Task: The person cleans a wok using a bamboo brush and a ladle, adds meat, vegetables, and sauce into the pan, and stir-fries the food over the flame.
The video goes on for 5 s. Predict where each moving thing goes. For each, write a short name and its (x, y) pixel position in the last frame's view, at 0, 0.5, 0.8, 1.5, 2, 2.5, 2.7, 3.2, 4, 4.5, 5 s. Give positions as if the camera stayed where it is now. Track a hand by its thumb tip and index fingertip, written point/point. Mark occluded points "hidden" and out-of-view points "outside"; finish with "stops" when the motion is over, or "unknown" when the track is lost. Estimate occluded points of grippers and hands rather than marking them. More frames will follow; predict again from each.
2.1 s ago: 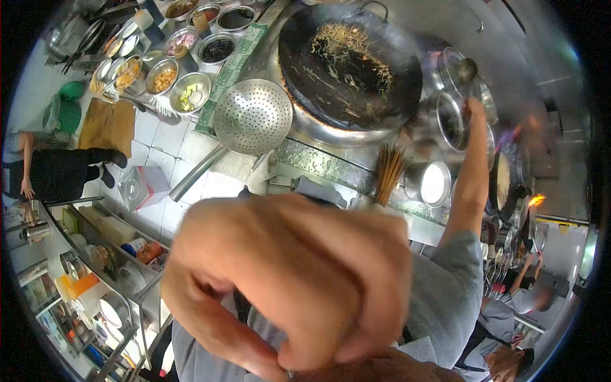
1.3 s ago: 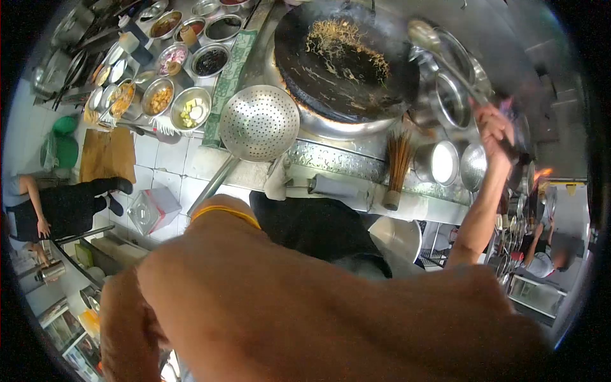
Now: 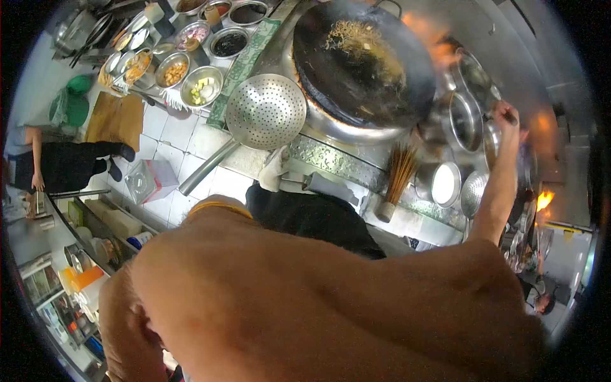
long steel ladle: (492, 91) (496, 93) (435, 110) (487, 89) (499, 92) (457, 97) (412, 109) (360, 93) (334, 98) (328, 93) (327, 95)
bamboo wok brush: (397, 180) (397, 180) (397, 180) (397, 180) (397, 180) (397, 180) (397, 180) (398, 176) (373, 75) (371, 73) (368, 72)
left hand: outside (190, 375)/outside (169, 370)/outside (141, 350)/(368, 381) (342, 148)/(342, 143) (359, 124)/(357, 124) (363, 129)/(372, 124) (350, 98)/(358, 119) (323, 96)/(331, 102) (318, 99)/(324, 108) (321, 104)/(327, 114)
right hand: (502, 99)/(503, 101) (522, 122)/(503, 111) (469, 149)/(456, 143) (482, 109)/(488, 110) (511, 101)/(510, 102) (493, 133)/(472, 118) (441, 141)/(423, 130) (378, 197)/(401, 190) (391, 103)/(401, 84) (389, 99)/(398, 79) (389, 103)/(397, 87)

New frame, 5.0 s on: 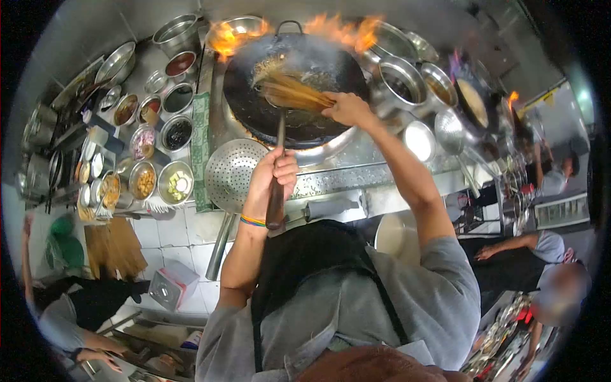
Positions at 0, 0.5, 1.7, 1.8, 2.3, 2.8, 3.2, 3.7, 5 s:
long steel ladle: (281, 137) (269, 141) (267, 137) (272, 135) (365, 182) (395, 180) stops
bamboo wok brush: (301, 96) (270, 101) (333, 102) (340, 107) (448, 150) (440, 157) (301, 110) (270, 82) (348, 82)
left hand: (280, 147)/(290, 153) (270, 170)/(267, 168) (260, 169)/(265, 164) (268, 162)/(273, 158) (358, 211)/(355, 195) (390, 229)/(388, 222) (294, 243)/(293, 226) (204, 238)/(202, 223) (180, 205)/(182, 196)
right hand: (332, 111)/(331, 94) (307, 129)/(307, 103) (344, 139)/(357, 122) (347, 145)/(359, 130) (439, 183)/(444, 172) (437, 183)/(432, 171) (336, 127)/(335, 107) (282, 102)/(286, 87) (374, 100)/(366, 81)

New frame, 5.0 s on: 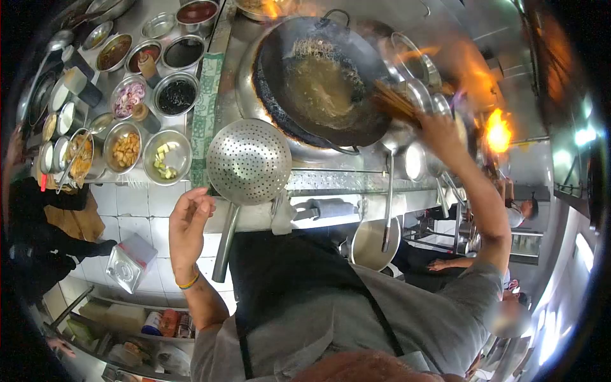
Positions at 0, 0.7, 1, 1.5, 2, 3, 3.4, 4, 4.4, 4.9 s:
bamboo wok brush: (401, 107) (356, 90) (361, 82) (332, 85) (321, 75) (334, 62) (315, 69) (313, 69) (324, 73) (315, 78)
left hand: (204, 204)/(204, 190) (350, 186)/(354, 173) (363, 171)/(363, 159) (366, 161)/(354, 159) (372, 160)/(362, 161) stops
right hand: (419, 133)/(416, 112) (366, 111)/(371, 104) (368, 100)/(370, 97) (352, 101)/(352, 90) (332, 96)/(338, 84) (329, 94)/(336, 80) (334, 94)/(339, 82) (330, 93)/(336, 81) (331, 99)/(333, 83) (333, 105)/(335, 88)

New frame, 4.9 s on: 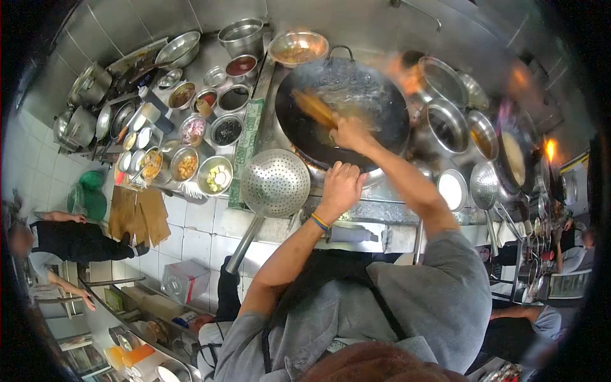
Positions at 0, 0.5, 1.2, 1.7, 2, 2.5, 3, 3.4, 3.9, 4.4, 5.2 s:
bamboo wok brush: (318, 111) (328, 139) (333, 110) (335, 100) (326, 108) (337, 115) (352, 98) (345, 99) (373, 100) (368, 119) (370, 109)
small white cloth: hidden hidden (301, 223) (288, 233) (262, 236) (238, 243) (238, 233) (234, 233) (239, 231) (229, 239) (227, 235)
left hand: (364, 177)/(355, 177) (328, 211)/(325, 191) (305, 234)/(293, 217) (291, 229)/(287, 216) (254, 225)/(275, 209) (220, 242)/(250, 232) (221, 241)/(247, 218) (218, 231)/(241, 216) (223, 229)/(249, 213) (216, 236)/(239, 220) (216, 234)/(236, 214)
right hand: (337, 132)/(339, 117) (351, 147)/(353, 135) (353, 127)/(354, 117) (349, 121)/(352, 104) (342, 126)/(347, 107) (350, 134)/(353, 121) (361, 126)/(364, 109) (351, 122)/(357, 110) (384, 122)/(385, 113) (383, 125)/(385, 120) (384, 126)/(382, 111)

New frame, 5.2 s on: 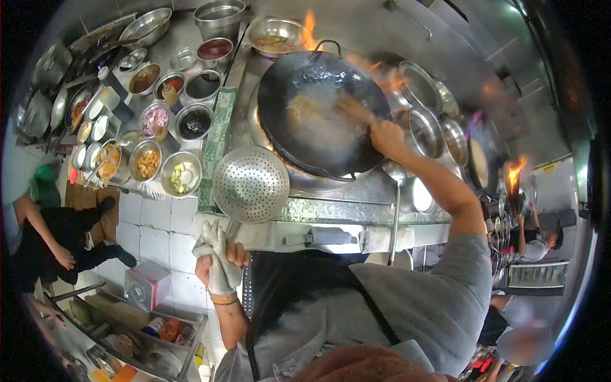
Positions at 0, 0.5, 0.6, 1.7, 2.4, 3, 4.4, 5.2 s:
large black wok: (324, 115) (324, 115) (324, 115) (324, 115) (324, 115) (324, 115) (328, 116) (290, 116)
bamboo wok brush: (358, 112) (325, 78) (306, 89) (363, 49) (310, 139) (416, 135) (379, 208) (382, 209)
small white cloth: (218, 256) (205, 251) (201, 248) (210, 259) (223, 228) (262, 235) (320, 173) (235, 174)
left hand: (206, 257)/(226, 231) (193, 252)/(215, 230) (190, 248)/(211, 228) (206, 265)/(208, 235) (221, 226)/(229, 205) (264, 227)/(272, 219) (325, 160)/(325, 163) (248, 163)/(239, 168)
right hand: (371, 131)/(370, 115) (324, 101)/(335, 91) (313, 115)/(321, 103) (357, 73)/(370, 58) (332, 160)/(332, 141) (415, 165)/(425, 152) (376, 229)/(385, 219) (376, 231)/(387, 222)

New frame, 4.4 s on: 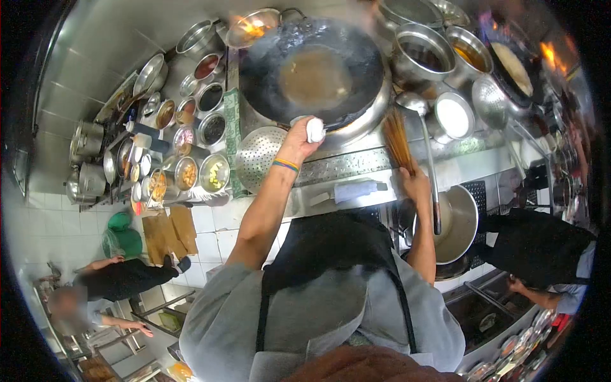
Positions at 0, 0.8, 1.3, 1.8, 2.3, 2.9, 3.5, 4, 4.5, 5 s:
large black wok: (311, 74) (269, 91) (214, 56) (210, 24) (229, 10) (260, 93) (303, 74) stops
bamboo wok brush: (400, 145) (405, 146) (406, 145) (403, 144) (405, 144) (404, 146) outside (329, 34) (313, 86) (291, 95)
small white cloth: (313, 129) (228, 156) (188, 93) (205, 40) (218, 32) (215, 159) (316, 128) stops
left hand: (313, 115)/(313, 118) (235, 144)/(229, 150) (190, 85)/(192, 88) (204, 41)/(202, 39) (211, 25)/(211, 27) (218, 144)/(219, 146) (311, 116)/(313, 119) (312, 111)/(318, 116) (314, 118)/(316, 119) (314, 118)/(316, 120)
right hand: (402, 169)/(412, 156) (404, 171)/(416, 159) (405, 170)/(417, 158) (403, 170)/(416, 157) (403, 172)/(416, 159) (410, 178)/(418, 163) (309, 22)/outside (337, 58)/(341, 40) (334, 89)/(328, 71) (319, 103)/(316, 88)

